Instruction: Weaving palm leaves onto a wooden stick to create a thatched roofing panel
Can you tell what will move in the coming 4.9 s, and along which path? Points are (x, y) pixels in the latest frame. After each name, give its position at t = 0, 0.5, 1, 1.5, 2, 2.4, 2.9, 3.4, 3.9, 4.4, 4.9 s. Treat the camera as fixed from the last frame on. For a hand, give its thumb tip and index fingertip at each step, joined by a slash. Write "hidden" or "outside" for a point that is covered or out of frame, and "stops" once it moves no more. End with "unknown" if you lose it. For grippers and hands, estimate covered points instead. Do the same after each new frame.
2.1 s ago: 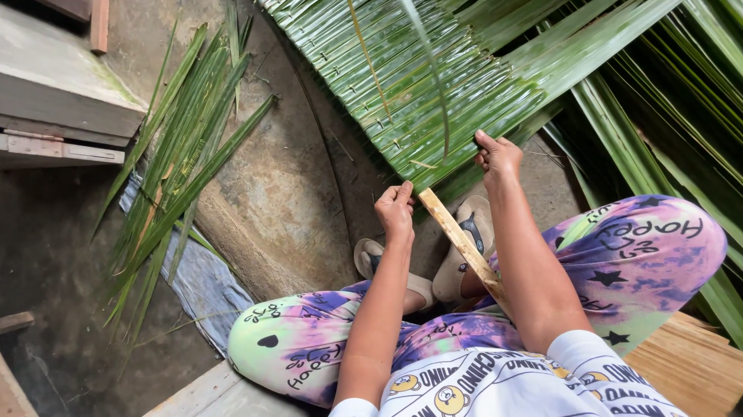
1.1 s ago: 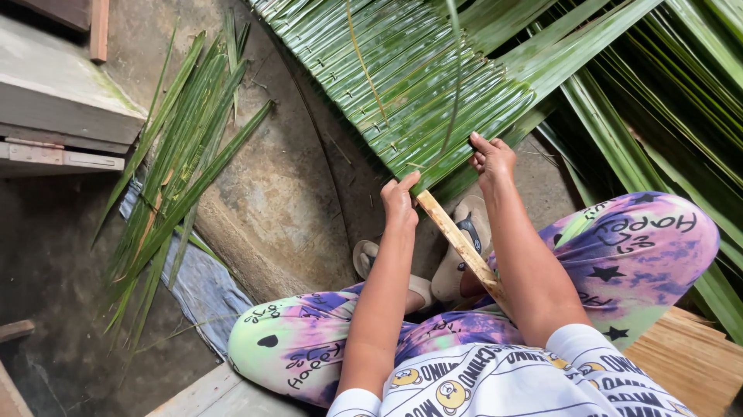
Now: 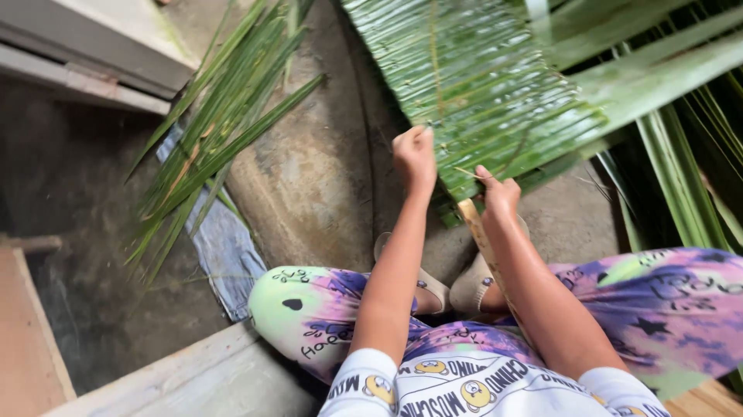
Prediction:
thatched palm panel on wooden stick: (470, 87) (475, 90) (484, 94) (483, 92) (488, 94) (467, 80) (466, 53) (464, 48) (477, 76) stops
thin stitching strip: (434, 35) (412, 30) (390, 75) (481, 176) (513, 219) (477, 75) stops
left hand: (432, 134)/(423, 130) (441, 102)/(439, 106) (453, 171)/(448, 166) (467, 174)/(460, 174) (462, 176)/(448, 165) (455, 163)/(445, 157) (450, 154)/(439, 147) (427, 163)/(419, 163) (389, 172)/(389, 165) (359, 160)/(358, 154) (299, 285)/(296, 270)
right hand: (479, 167)/(488, 176) (478, 163)/(489, 174) (475, 172)/(484, 177) (475, 169)/(485, 176) (483, 163)/(493, 170) (481, 153)/(494, 162) (478, 150)/(482, 164) (608, 181)/(616, 174) (689, 160)/(702, 154) unknown

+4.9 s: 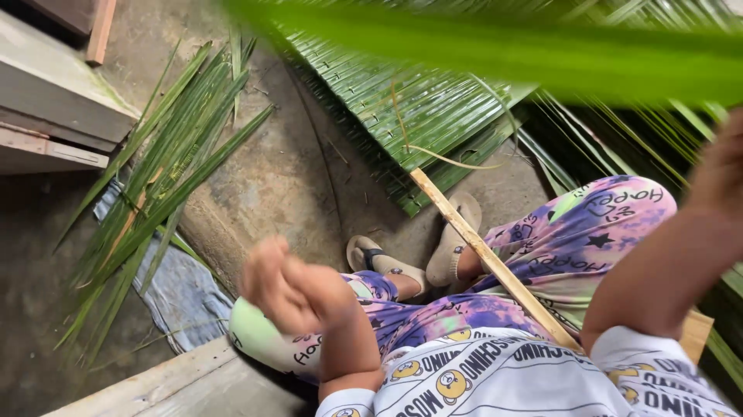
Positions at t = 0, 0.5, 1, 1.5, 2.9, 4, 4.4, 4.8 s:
long green palm leaf: (511, 58) (420, 227) (404, 199) (411, 196) (418, 188) (425, 190) (430, 182) (483, 138)
left hand: (291, 254)/(285, 240) (456, 219)/(442, 195) (411, 197)/(398, 189) (406, 191)/(400, 190) (407, 190)/(402, 187) (418, 186)/(414, 189) (419, 176)/(409, 184) (417, 179)/(405, 187)
right hand: (731, 146)/outside (474, 209)/(477, 200) (440, 174)/(447, 174) (441, 173)/(443, 178) (424, 178)/(430, 180) (427, 177)/(436, 185) (433, 168)/(438, 189) (518, 103)/(507, 113)

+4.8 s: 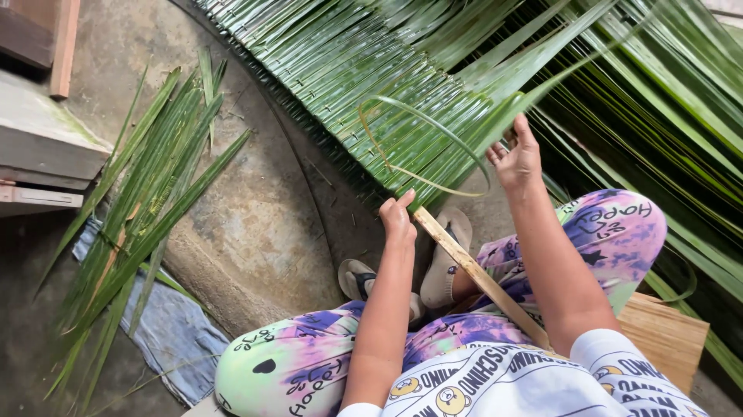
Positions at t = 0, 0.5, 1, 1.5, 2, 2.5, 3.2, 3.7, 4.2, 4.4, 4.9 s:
thatched palm panel on wooden stick: (366, 95) (366, 95) (366, 95) (366, 95) (366, 95) (366, 95) (390, 108) (382, 108) stops
thin stitching strip: (374, 98) (374, 98) (374, 98) (374, 98) (374, 98) (374, 98) (374, 98) (374, 98) (374, 98) (347, 105) (425, 189)
long green palm leaf: (476, 145) (474, 149) (480, 178) (467, 161) (464, 157) (460, 145) (459, 147) (450, 150) (456, 144) hidden hidden
left hand: (411, 189)/(398, 198) (408, 191)/(402, 199) (403, 208)/(410, 217) (398, 203)/(401, 205) (391, 206)/(397, 210) (383, 197)/(388, 201) (391, 185)/(384, 187) (391, 185)/(383, 185) (391, 183)/(383, 182) (378, 170)/(366, 166) (370, 184)/(367, 178)
right hand: (512, 111)/(500, 119) (455, 143)/(470, 154) (475, 165)/(478, 176) (465, 147)/(470, 160) (462, 146)/(465, 155) (455, 145)/(457, 154) (450, 147)/(454, 152) (442, 148)/(447, 159) (397, 168)/(408, 178) stops

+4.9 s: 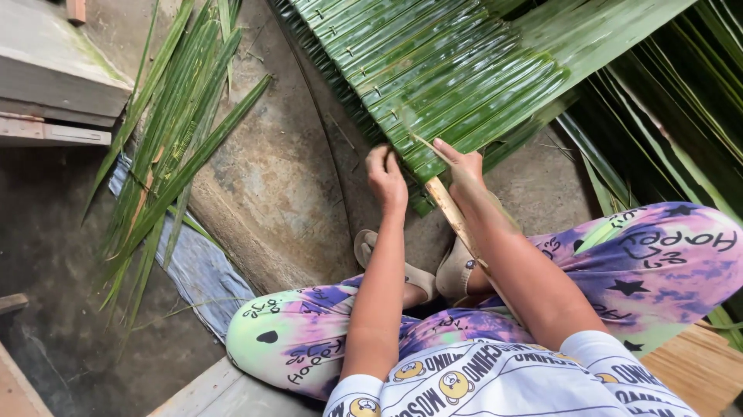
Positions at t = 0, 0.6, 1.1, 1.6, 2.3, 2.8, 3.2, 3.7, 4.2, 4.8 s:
thatched palm panel on wooden stick: (430, 67) (429, 72) (431, 75) (429, 75) (420, 67) (429, 60) (424, 56) (427, 64) (422, 66) (414, 65)
thin stitching strip: (459, 168) (459, 168) (485, 183) (485, 184) (443, 170) (280, 208) (329, 52) (397, 80) (402, 37) outside
left hand: (401, 156)/(399, 147) (414, 188)/(412, 178) (426, 175)/(429, 170) (430, 162)/(431, 165) (419, 147)/(418, 148) (168, 239)/(155, 211) (272, 3)/outside (417, 120)/(407, 121) (444, 163)/(442, 164) (435, 150)/(449, 148)

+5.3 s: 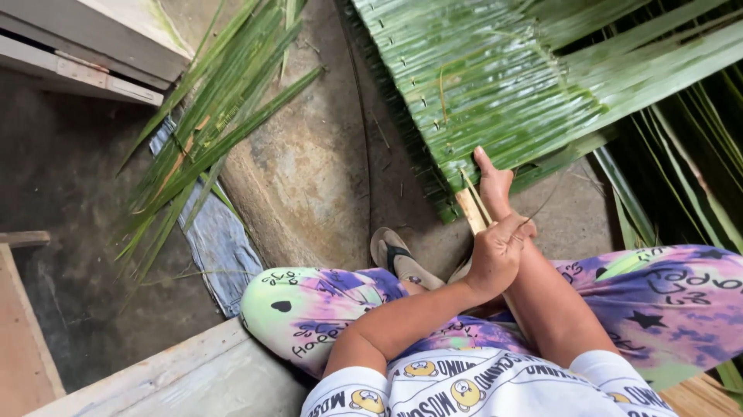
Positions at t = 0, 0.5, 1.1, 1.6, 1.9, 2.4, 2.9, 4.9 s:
thatched palm panel on wooden stick: (476, 79) (474, 69) (449, 67) (457, 57) stops
thin stitching strip: (476, 199) (480, 211) (473, 75) (471, 75) outside stops
left hand: (532, 225)/(535, 237) (554, 271)/(554, 275) (543, 275)/(540, 277) (515, 269)/(521, 252) (419, 241)/(400, 211) (423, 241)/(420, 218) (431, 242)/(427, 217) (519, 293)/(524, 255)
right hand: (476, 149)/(482, 159) (474, 146)/(475, 157) (466, 150)/(475, 163) (485, 142)/(491, 156) (615, 124)/(587, 140) (725, 204)/(727, 199) (718, 232)/(731, 224) outside

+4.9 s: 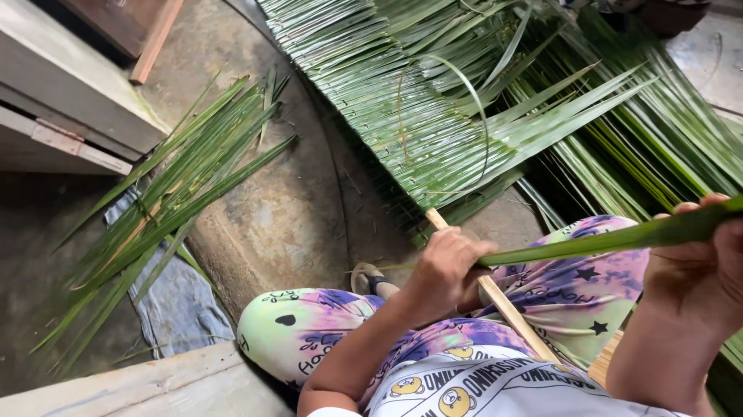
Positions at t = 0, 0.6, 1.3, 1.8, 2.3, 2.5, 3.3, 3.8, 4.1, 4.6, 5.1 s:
long green palm leaf: (604, 240) (453, 222) (431, 222) (432, 218) (432, 218) (427, 219) (438, 217) (506, 171) (501, 183) (493, 200) (485, 181)
left hand: (492, 271)/(489, 237) (395, 237)/(384, 219) (424, 220)/(418, 214) (425, 218)/(418, 215) (427, 220)/(413, 213) (424, 225)/(400, 216) (435, 209)/(424, 213) (436, 204)/(423, 209) (428, 207)/(427, 216) (417, 216)/(423, 221) (411, 212)/(417, 216)
right hand: outside (514, 183)/(513, 186) (454, 203)/(462, 210) (440, 211)/(446, 214) (439, 212)/(444, 215) (439, 212)/(444, 215) (449, 206)/(454, 222) (484, 167)/(497, 179) (477, 177)/(493, 193) (486, 189)/(495, 205) (476, 167)/(486, 185)

